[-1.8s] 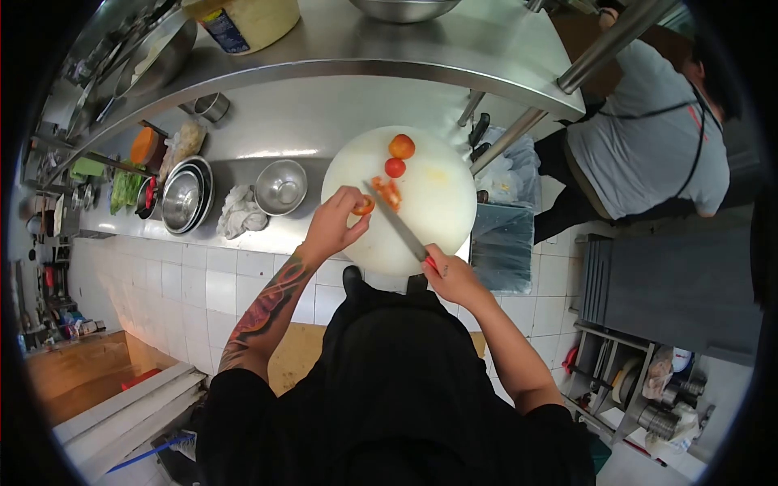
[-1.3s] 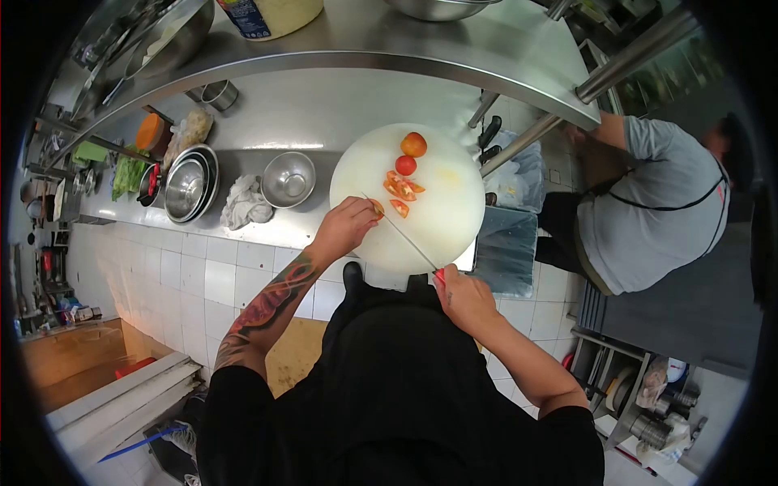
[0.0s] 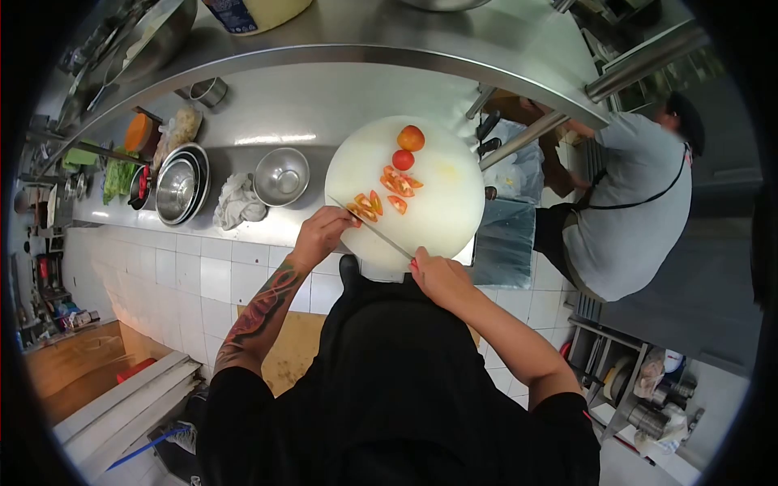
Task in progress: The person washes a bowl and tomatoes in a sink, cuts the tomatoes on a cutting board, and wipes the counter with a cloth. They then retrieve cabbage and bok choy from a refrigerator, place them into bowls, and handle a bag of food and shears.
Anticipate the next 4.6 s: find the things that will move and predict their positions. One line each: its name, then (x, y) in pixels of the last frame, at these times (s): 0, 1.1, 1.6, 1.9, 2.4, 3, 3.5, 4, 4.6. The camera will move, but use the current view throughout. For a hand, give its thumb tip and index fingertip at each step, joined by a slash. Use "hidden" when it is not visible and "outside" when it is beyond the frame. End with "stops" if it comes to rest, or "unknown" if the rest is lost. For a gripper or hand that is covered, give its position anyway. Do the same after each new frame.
red-handled kitchen knife: (382, 236) (401, 232) (387, 227) (404, 218) (405, 211) (406, 228) (399, 226) (391, 228) (391, 215)
small red tomato: (402, 159) (362, 202) (363, 202) (362, 198) (350, 197) (370, 201) (368, 199) (366, 200) (363, 205)
left hand: (344, 225)/(353, 222) (354, 210)/(359, 204) (354, 212)/(358, 209) (367, 201)/(358, 187) (354, 204)/(351, 194) (371, 213)/(370, 205) (363, 213)/(366, 207) (356, 213)/(364, 209) (344, 213)/(354, 210)
right hand: (417, 262)/(430, 261) (437, 270)/(448, 268) (422, 261)/(433, 260) (430, 253)/(439, 249) (430, 255)/(440, 253) (434, 262)/(445, 263) (429, 256)/(441, 255) (423, 257)/(434, 257) (422, 249)/(435, 247)

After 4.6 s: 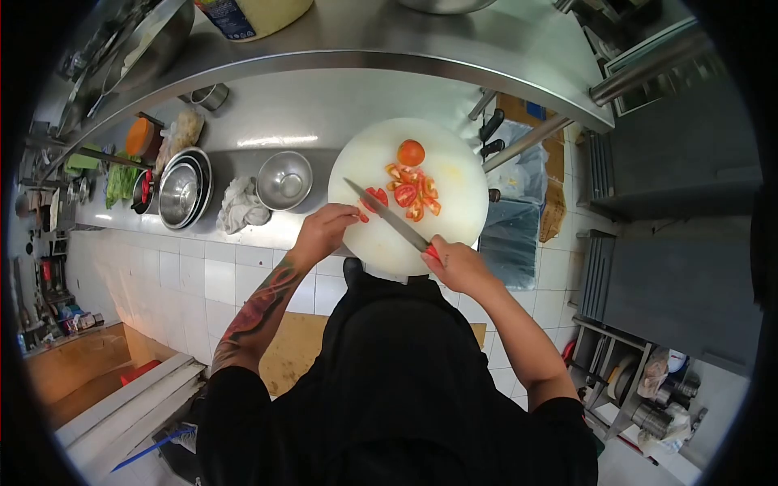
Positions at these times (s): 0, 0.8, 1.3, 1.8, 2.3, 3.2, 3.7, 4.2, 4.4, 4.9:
red-handled kitchen knife: (394, 220) (405, 235) (406, 225) (397, 224) (396, 235) (408, 227) (409, 240) (393, 224) (409, 219) (410, 243)
orange-red whole tomato: (411, 153) (411, 153) (411, 153) (411, 153) (411, 153) (394, 167) (372, 206) (362, 212) (362, 211) (381, 215)
left hand: (347, 218)/(357, 215) (406, 195)/(405, 185) (376, 220)/(378, 210) (368, 218)/(374, 213) (363, 222)/(368, 219) (403, 173)/(396, 153) (367, 216)/(370, 210) (358, 226)/(361, 218) (364, 225)/(365, 215) (383, 229)/(385, 220)
right hand: (425, 254)/(438, 252) (425, 262)/(435, 258) (434, 262)/(443, 262) (428, 258)/(440, 259) (430, 266)/(442, 265) (426, 260)/(437, 257) (445, 280)/(456, 279) (424, 259)/(434, 255) (435, 259)/(446, 256) (441, 279)/(451, 277)

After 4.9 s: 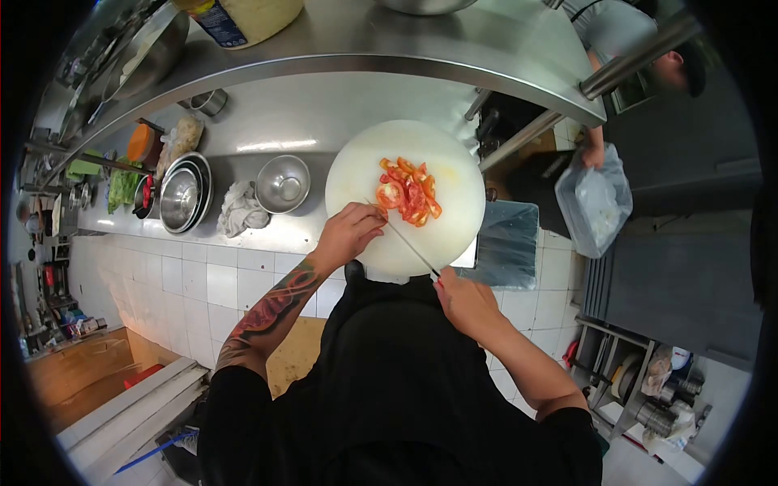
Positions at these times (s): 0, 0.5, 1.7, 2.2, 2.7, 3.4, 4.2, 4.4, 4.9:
red-handled kitchen knife: (407, 243) (392, 234) (380, 244) (375, 259) (406, 222) (417, 250) (391, 240) (380, 230) (388, 230)
left hand: (380, 230)/(381, 221) (366, 233)/(369, 225) (356, 237)/(359, 234) (396, 208)/(392, 185) (376, 227)/(365, 203) (364, 224)/(375, 220) (354, 229)/(362, 225) (350, 229)/(359, 225) (353, 239)/(357, 233)
right hand: (438, 279)/(448, 277) (424, 263)/(434, 262) (418, 276)/(429, 272) (410, 285)/(421, 275) (431, 258)/(443, 254) (440, 278)/(452, 276) (425, 268)/(437, 265) (416, 261)/(428, 258) (423, 264)/(434, 258)

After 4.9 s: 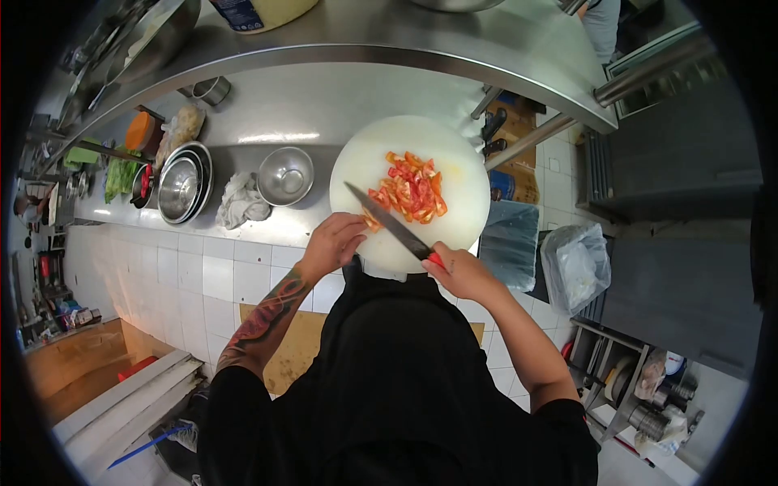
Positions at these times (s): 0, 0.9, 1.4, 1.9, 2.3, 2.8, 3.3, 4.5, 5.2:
red-handled kitchen knife: (394, 226) (493, 236) (491, 233) (498, 236) (494, 238) (510, 241) (510, 247) (454, 235) (475, 263)
pile of tomato slices: (410, 188) (410, 188) (415, 189) (424, 188) (424, 188) (424, 188) (415, 174) (330, 100) (331, 96)
small steel bowl: (286, 176) (311, 176) (336, 173) (336, 173) (336, 173) (336, 173) (336, 173) (326, 100) (331, 95)
white cloth: (242, 200) (242, 200) (242, 200) (242, 200) (242, 200) (242, 200) (242, 200) (242, 200) (226, 234)
left hand: (357, 234)/(362, 229) (342, 186)/(314, 161) (403, 210)/(409, 171) (358, 182)/(358, 162) (320, 166)/(311, 154) (407, 190)/(402, 158) (425, 188)/(425, 175) (311, 115)/(317, 118) (235, 229)/(227, 220)
right hand: (428, 261)/(439, 256) (497, 279)/(491, 283) (494, 279)/(492, 284) (492, 285)/(491, 288) (491, 285)/(489, 292) (503, 286)/(501, 293) (503, 293)/(502, 298) (462, 283)/(467, 276) (481, 310)/(482, 304)

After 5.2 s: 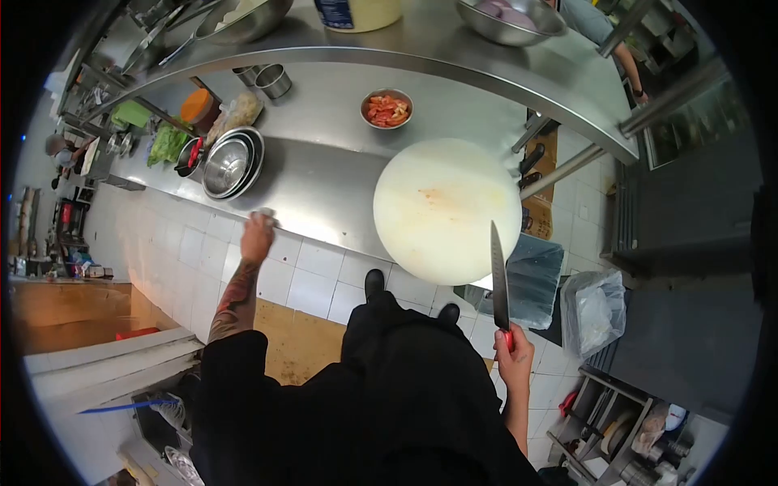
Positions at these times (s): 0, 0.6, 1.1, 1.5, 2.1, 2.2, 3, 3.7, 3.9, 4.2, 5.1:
red-handled kitchen knife: (500, 283) (576, 305) (547, 279) (504, 277) (547, 318) (561, 322) (601, 328) (549, 337) (550, 313) (542, 309) (503, 277)
white cloth: (264, 219) (278, 280) (325, 240) (281, 210) (276, 248) (260, 234) (417, 173) (469, 188) (524, 276) (444, 231) (333, 202)
left hand: (274, 216)/(268, 206) (275, 260)/(270, 261) (315, 226)/(303, 238) (276, 209)/(262, 195) (285, 239)/(287, 234) (269, 228)/(265, 217) (432, 178)/(430, 165) (471, 189)/(474, 178) (531, 273)/(533, 261) (460, 236)/(458, 225) (346, 219)/(345, 191)
right hand: (500, 329)/(501, 323) (569, 342)/(568, 343) (546, 323)/(544, 323) (502, 324)/(502, 323) (537, 356)/(536, 356) (550, 360)/(549, 360) (586, 359)/(582, 362) (550, 371)/(552, 364) (549, 357)/(552, 346) (538, 349)/(541, 333) (515, 279)/(517, 267)

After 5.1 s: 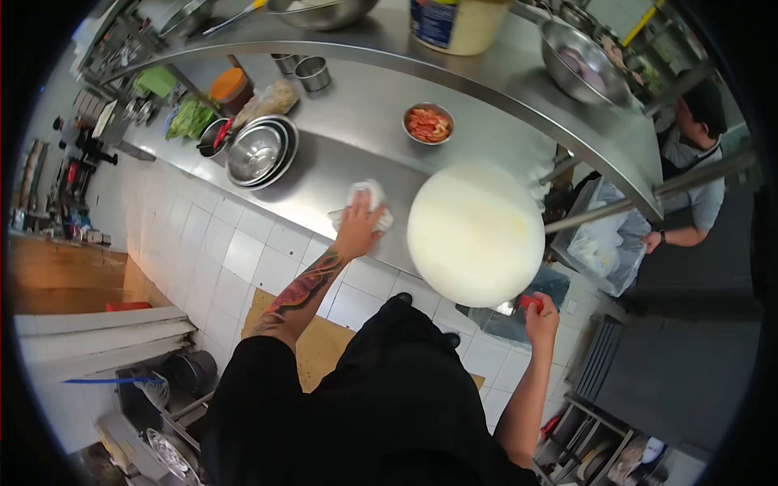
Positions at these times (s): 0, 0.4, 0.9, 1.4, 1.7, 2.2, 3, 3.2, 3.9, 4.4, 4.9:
large steel mixing bowl: (264, 152) (264, 152) (275, 154) (284, 161) (290, 162) (233, 191) (129, 167) (134, 135) (209, 77) stops
dark-rimmed steel mixing bowl: (259, 153) (259, 153) (271, 156) (284, 162) (289, 163) (224, 195) (169, 101) (209, 71) (207, 85) stops
medium steel mixing bowl: (254, 154) (254, 154) (266, 159) (280, 166) (284, 167) (220, 198) (177, 99) (217, 70) (200, 82) (149, 129) (137, 136)
left hand: (375, 227)/(380, 199) (274, 170)/(268, 182) (267, 178)/(264, 184) (256, 178)/(235, 179) (262, 178)/(257, 180) (207, 212)/(214, 211) (121, 187)/(126, 186) (125, 152)/(129, 152) (190, 76)/(193, 81) (134, 86)/(132, 84) (142, 84)/(144, 81)
right hand: (530, 306)/(533, 294) (526, 334)/(536, 324) (484, 365)/(488, 357) (444, 336)/(447, 328) (318, 242)/(325, 232) (251, 188)/(260, 178) (184, 91)/(188, 88) (222, 69)/(227, 69) (197, 91)/(207, 85) (147, 140)/(153, 136) (140, 148)/(145, 145)

